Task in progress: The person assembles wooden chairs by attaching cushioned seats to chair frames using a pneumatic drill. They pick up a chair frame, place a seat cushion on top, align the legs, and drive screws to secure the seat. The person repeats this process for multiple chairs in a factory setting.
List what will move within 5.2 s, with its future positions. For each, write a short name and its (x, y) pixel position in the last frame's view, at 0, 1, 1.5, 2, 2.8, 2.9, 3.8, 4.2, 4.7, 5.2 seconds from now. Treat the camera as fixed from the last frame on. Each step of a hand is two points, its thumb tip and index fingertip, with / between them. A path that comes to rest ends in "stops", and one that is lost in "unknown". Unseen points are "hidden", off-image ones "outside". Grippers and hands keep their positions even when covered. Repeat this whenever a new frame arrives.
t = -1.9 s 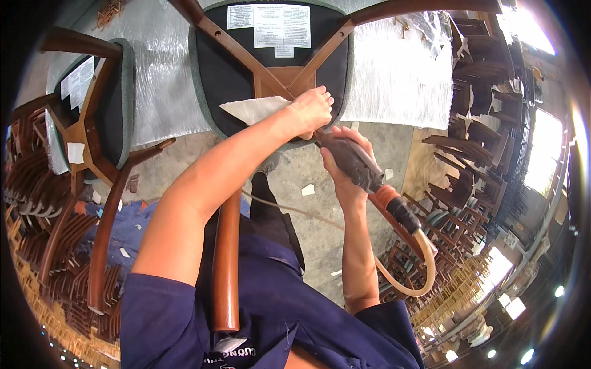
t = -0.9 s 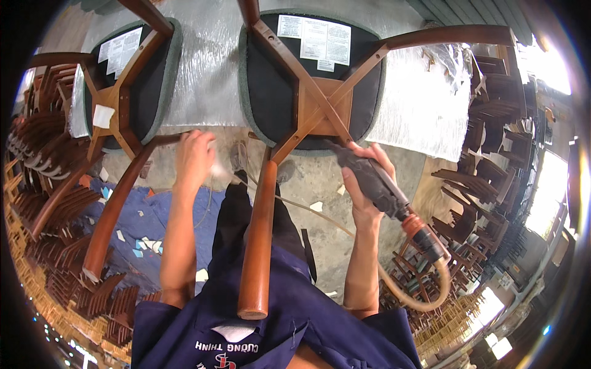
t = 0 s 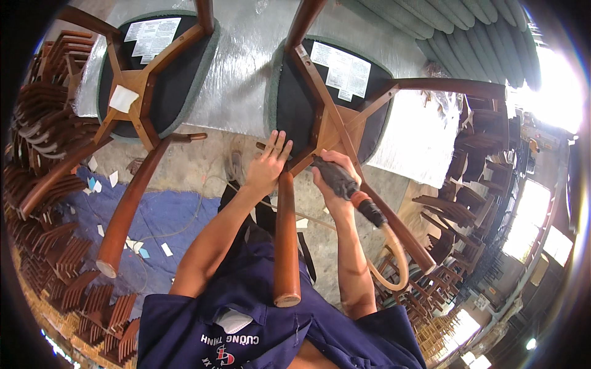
pneumatic drill: (340, 181) (366, 67) (339, 47) (355, 63) (429, 113) (427, 99) (430, 116) (323, 248) (212, 132) (229, 119)
left hand: (280, 169)/(290, 144) (331, 102)/(296, 75) (331, 103)/(299, 74) (327, 101)/(296, 74) (323, 100)/(290, 76) (324, 101)/(292, 76) (318, 99)/(288, 75) (259, 147)/(256, 153) (222, 104)/(228, 115) (301, 161)/(294, 140)
right hand: (317, 170)/(328, 155) (343, 58)/(358, 51) (314, 55)/(322, 41) (325, 61)/(338, 41) (414, 100)/(424, 98) (408, 93)/(418, 85) (409, 99)/(425, 92) (308, 243)/(322, 229) (209, 232)/(223, 212) (260, 222)/(289, 214)

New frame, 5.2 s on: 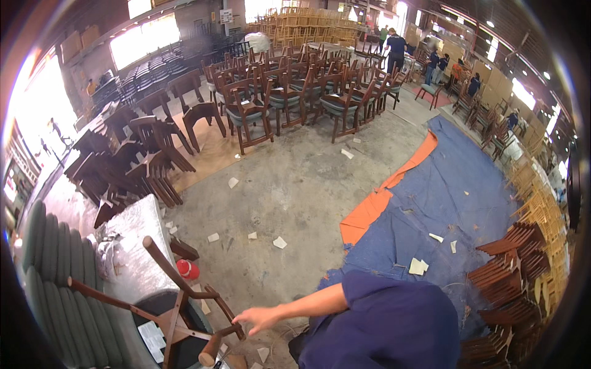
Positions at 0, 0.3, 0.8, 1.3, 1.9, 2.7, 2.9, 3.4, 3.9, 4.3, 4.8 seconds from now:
wooden chair with green seat: (174, 325) (173, 325) (172, 318) (282, 274) (419, 273) (467, 243) (471, 225) (472, 193) (483, 128) (470, 119) (447, 148)
wooden chair with green seat: hidden hidden hidden hidden (295, 349) (429, 118) (431, 109) (454, 103) (444, 104) (438, 102) (441, 113)
left hand: (194, 350)/(192, 357) (192, 363)/(191, 368) outside outside outside (391, 91)/(388, 99) (399, 83)/(399, 89) (435, 84)/(435, 88) (428, 89)/(429, 92) (427, 89)/(429, 92) (447, 90)/(447, 93)
right hand: (252, 334)/(232, 322) (221, 356)/(203, 343) (186, 327)/(189, 322) (304, 278)/(307, 273) (443, 253)/(445, 250) (488, 235)/(491, 235) (491, 220)/(494, 221) (492, 185)/(493, 186) (497, 122)/(499, 124) (480, 107)/(481, 108) (448, 125)/(448, 126)

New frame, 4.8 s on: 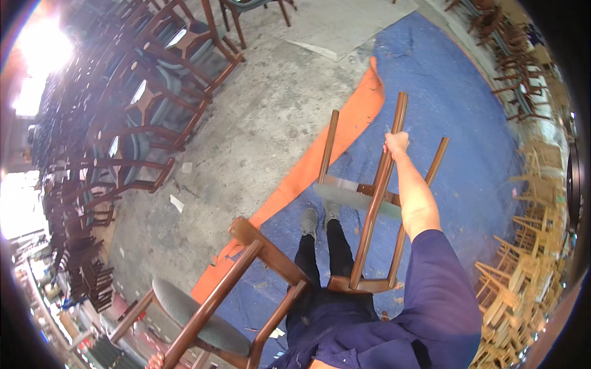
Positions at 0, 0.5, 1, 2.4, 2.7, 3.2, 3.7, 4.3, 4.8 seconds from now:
wooden chair with green seat: (365, 196) (356, 199) (336, 174) (220, 66) (220, 66) (220, 66) (220, 66) hidden hidden
wooden chair with green seat: (199, 323) (231, 349) (225, 347) (202, 143) (232, 61) (234, 43) (209, 69) (209, 69) hidden
left hand: outside outside outside (257, 150)/(248, 149) (288, 182)/(279, 182) (218, 82)/(208, 89) (219, 144)/(209, 147) (211, 274)/(213, 276) (121, 359)/(123, 360)
right hand: (388, 135)/(388, 139) (328, 183)/(333, 165) (348, 177)/(353, 176) (191, 239)/(168, 224) (245, 56)/(252, 41) (280, 13)/(287, 11) (298, 94)/(300, 96) (148, 368)/outside (106, 344)/(108, 344)

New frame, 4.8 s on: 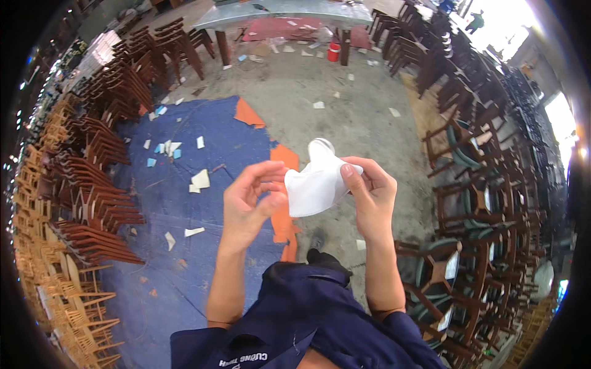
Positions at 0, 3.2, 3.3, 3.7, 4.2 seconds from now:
left hand: (281, 189)/(280, 165) (190, 1)/(191, 2) (197, 7)/(197, 9) outside (220, 7)/(222, 10)

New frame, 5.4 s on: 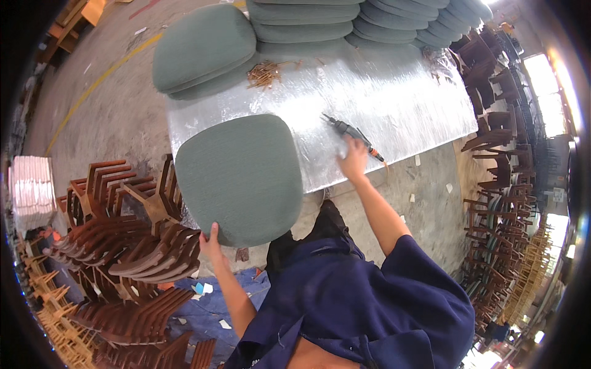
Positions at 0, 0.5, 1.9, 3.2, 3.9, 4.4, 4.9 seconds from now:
pneumatic drill: (351, 133) (336, 142) (342, 146) stops
green seat cushion: (239, 179) (272, 168) (407, 130) (408, 123) stops
bare wooden chair frame: (157, 208) (157, 208) (157, 208) (157, 208) (114, 213) (64, 204) (390, 136)
left hand: (215, 225)/(204, 226) (243, 234)/(225, 226) (350, 184)/(345, 187) (243, 318)/(244, 316) (197, 288)/(199, 283) (87, 271)/(99, 281) (381, 251)/(362, 248)
right hand: (336, 155)/(348, 138) (334, 167)/(342, 157) (423, 164)/(418, 169) (139, 264)/(138, 246) (89, 279)/(96, 270) outside (404, 226)/(405, 223)

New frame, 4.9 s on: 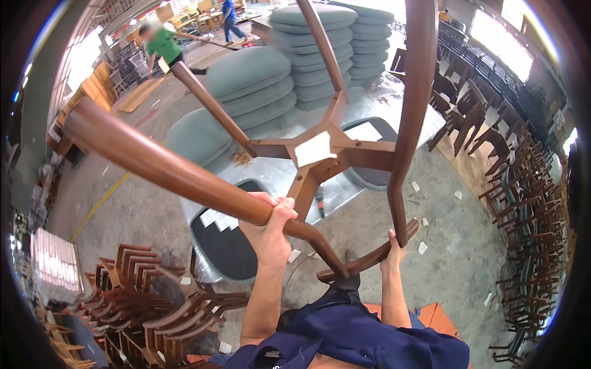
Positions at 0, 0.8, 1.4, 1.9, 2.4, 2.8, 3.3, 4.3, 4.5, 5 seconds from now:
bare wooden chair frame: (317, 152) (403, 119) (389, 144) (364, 149) (364, 149) (364, 149) (364, 149) (364, 149) (364, 149) hidden
left hand: (289, 202)/(269, 199) (396, 167)/(389, 169) (379, 196)/(377, 186) (291, 271)/(287, 270) (251, 349)/(250, 348) (216, 339)/(218, 339) (197, 324)/(189, 329) (136, 283)/(124, 284) (159, 320)/(156, 325) (195, 317)/(197, 327)
right hand: (389, 230)/(394, 229) (423, 145)/(434, 135) (423, 159)/(423, 161) (397, 202)/(396, 206) (171, 306)/(163, 292) (194, 286)/(198, 278) (247, 253)/(251, 251) (248, 253)/(253, 249) (247, 254)/(249, 251) (245, 249)/(249, 245)

